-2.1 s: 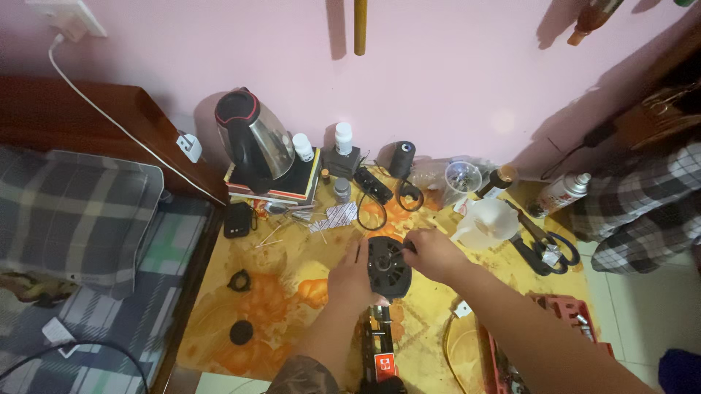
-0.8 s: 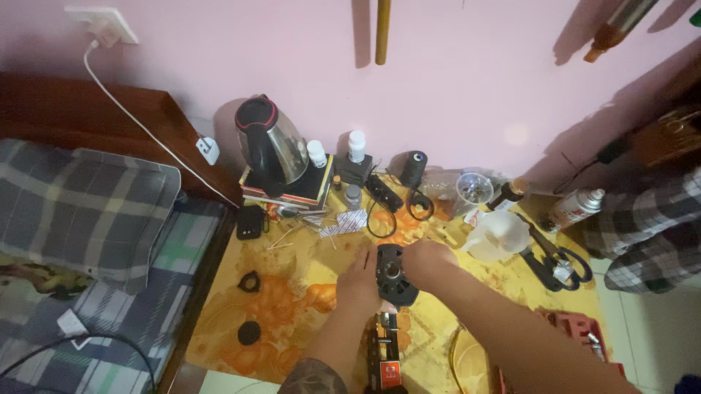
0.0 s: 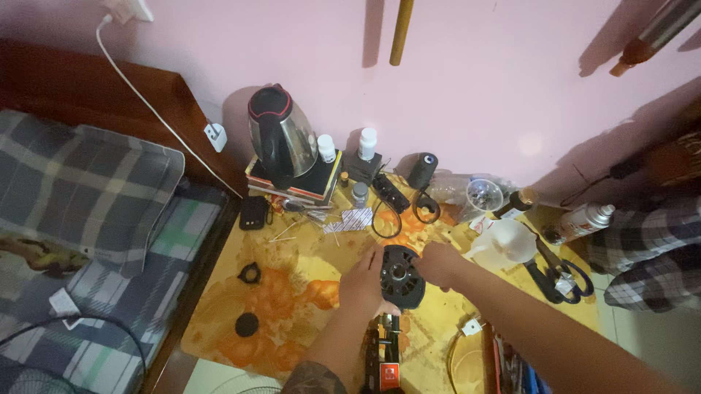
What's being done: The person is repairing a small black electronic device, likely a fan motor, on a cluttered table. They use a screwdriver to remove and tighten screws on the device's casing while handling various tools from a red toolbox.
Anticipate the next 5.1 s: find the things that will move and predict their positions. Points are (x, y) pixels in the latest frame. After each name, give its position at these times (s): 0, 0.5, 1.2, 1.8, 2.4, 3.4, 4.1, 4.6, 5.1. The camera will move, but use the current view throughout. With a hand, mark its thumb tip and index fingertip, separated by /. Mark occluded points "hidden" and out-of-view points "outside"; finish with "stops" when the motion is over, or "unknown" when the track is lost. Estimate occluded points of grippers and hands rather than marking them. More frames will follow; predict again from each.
blue-handled pliers: (526, 374) (526, 374) (526, 374) (526, 374) (526, 374) (526, 374) (538, 369) (557, 346) (559, 356)
left hand: (395, 317)/(377, 250) (396, 315)/(377, 245) (396, 320)/(378, 250) (396, 319)/(378, 247) (396, 319)/(378, 247) (405, 308)/(390, 252) (420, 269)/(416, 263) stops
right hand: (411, 262)/(435, 276) (429, 279)/(438, 276) (430, 276)/(437, 287) (445, 291)/(443, 291) (430, 276)/(438, 275) (428, 342)/(442, 340) (521, 390)/(556, 383) (548, 368)/(574, 354) outside/(522, 386)

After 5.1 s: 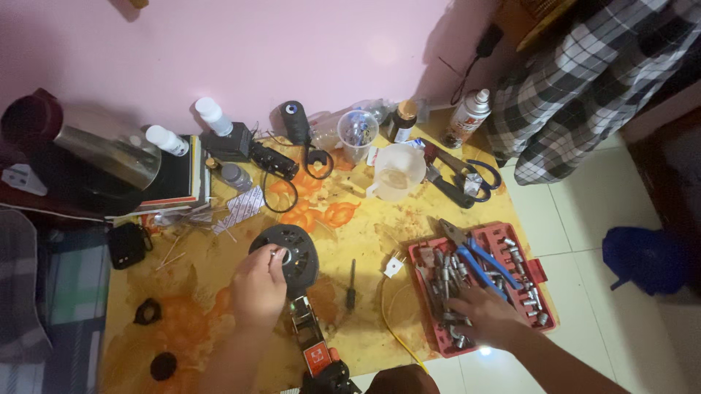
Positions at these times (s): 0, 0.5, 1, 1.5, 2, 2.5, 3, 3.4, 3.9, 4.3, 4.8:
ratchet wrench with black handle: (458, 316) (473, 314) (502, 291) (474, 314) (457, 348) outside outside (555, 376) (525, 299) (495, 263) (521, 236)
steel socket extension bar: hidden hidden (440, 244) (417, 272) (402, 295) (374, 308) (409, 330) hidden hidden hidden hidden
left hand: (279, 250)/(278, 247) (280, 253)/(275, 250) (365, 269)/(361, 246) (360, 285)/(367, 268) (370, 297)/(370, 284) (361, 296)/(367, 300) (412, 312)/(414, 318) (398, 303)/(394, 301) (442, 329)/(447, 301) stops
right hand: (458, 332)/(447, 304) (464, 301)/(459, 285) (506, 236)/(478, 232) (471, 258)/(457, 273) (463, 293)/(444, 287) (540, 381)/(531, 372) (530, 388)/(528, 390) (540, 359)/(543, 360) (518, 298)/(520, 299) (496, 265)/(491, 254) (510, 246)/(516, 239)

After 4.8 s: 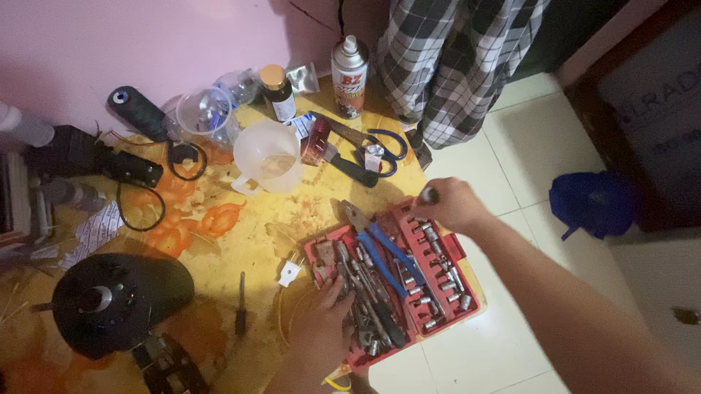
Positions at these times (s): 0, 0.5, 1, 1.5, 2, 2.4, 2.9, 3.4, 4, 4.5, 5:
black fan motor: (104, 303) (104, 303) (104, 303) (104, 303) (104, 303) (104, 303) (104, 303) (104, 303) (100, 317) (138, 299) (141, 298)
ratchet wrench with black handle: (432, 197) (386, 194) (190, 300) outside outside outside outside outside (87, 345) (169, 307) (168, 315)
small steel socket bit: hidden hidden hidden hidden hidden outside outside outside (31, 318) hidden hidden
left hand: (343, 331)/(350, 296) (369, 235)/(367, 223) (168, 254)/(180, 252) outside outside outside outside outside (36, 385)/outside (124, 365)/(39, 318) (122, 371)/(52, 296)
right hand: (414, 214)/(423, 203) (366, 227)/(380, 205) (191, 296)/(191, 279) outside outside outside outside outside (34, 294)/(32, 313) (123, 269)/(131, 284) (126, 276)/(133, 286)

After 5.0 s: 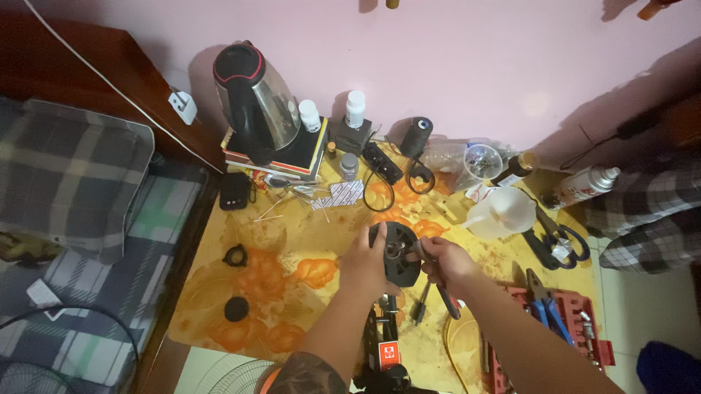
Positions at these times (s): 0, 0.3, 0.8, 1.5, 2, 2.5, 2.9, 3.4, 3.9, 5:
ratchet wrench with black handle: (439, 280) (436, 282) (417, 290) (433, 268) (425, 289) (410, 293) (428, 256) (412, 289) (422, 288) (421, 287)
right hand: (426, 239)/(419, 247) (427, 241)/(418, 247) (420, 241)/(411, 248) (415, 243)/(416, 249) (429, 244)/(422, 250) (419, 245)/(417, 250) (412, 244)/(414, 249) stops

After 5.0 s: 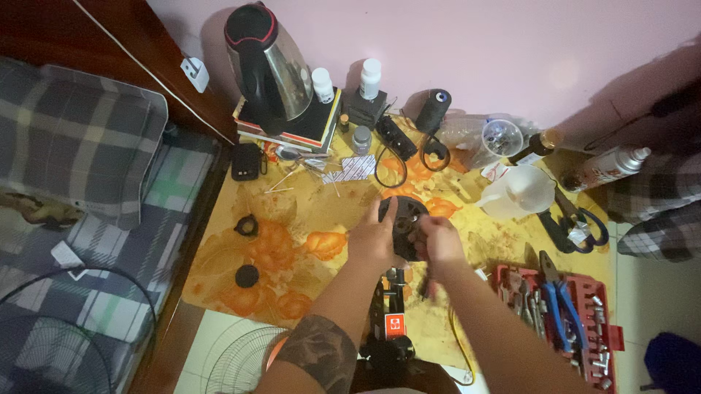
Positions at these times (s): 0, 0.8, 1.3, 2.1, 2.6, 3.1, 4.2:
ratchet wrench with black handle: (428, 263) (456, 232) (449, 250) (428, 227) (441, 261) (442, 262) (424, 223)
left hand: (404, 273)/(391, 197) (400, 270)/(388, 198) (393, 253)/(394, 196) (392, 254)/(396, 199) (392, 265)/(393, 210) stops

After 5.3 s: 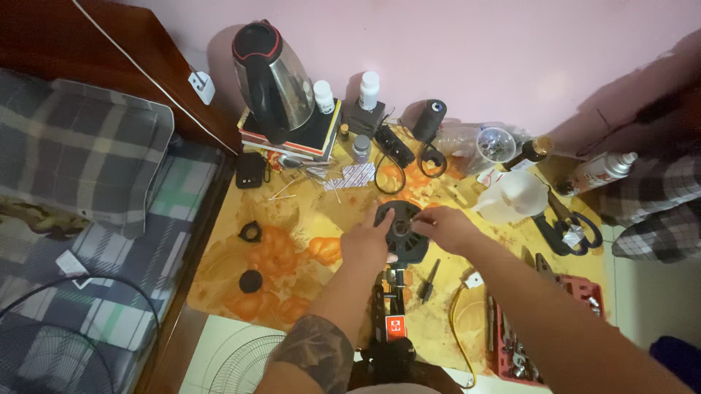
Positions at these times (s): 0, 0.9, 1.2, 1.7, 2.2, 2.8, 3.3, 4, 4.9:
ratchet wrench with black handle: (421, 224) (420, 226) (420, 227) (420, 230) (452, 233) (416, 230) (444, 271) (442, 301) (477, 334)
small steel socket bit: hidden hidden hidden hidden hidden hidden (429, 238) (427, 260) (466, 299)
left hand: (386, 258)/(391, 212) (392, 264)/(390, 212) (393, 262)/(391, 210) (390, 259)/(391, 211) (388, 257)/(391, 212) (390, 261)/(391, 211) (393, 254)/(384, 230) (427, 266)/(427, 261) (460, 303)/(452, 300)
right hand: (416, 228)/(419, 222) (414, 229)/(415, 228) (417, 237)/(415, 228) (417, 239)/(416, 229) (414, 245)/(415, 232) (411, 240)/(415, 231) (444, 229)/(432, 228) (450, 260)/(439, 262) (489, 303)/(478, 305)

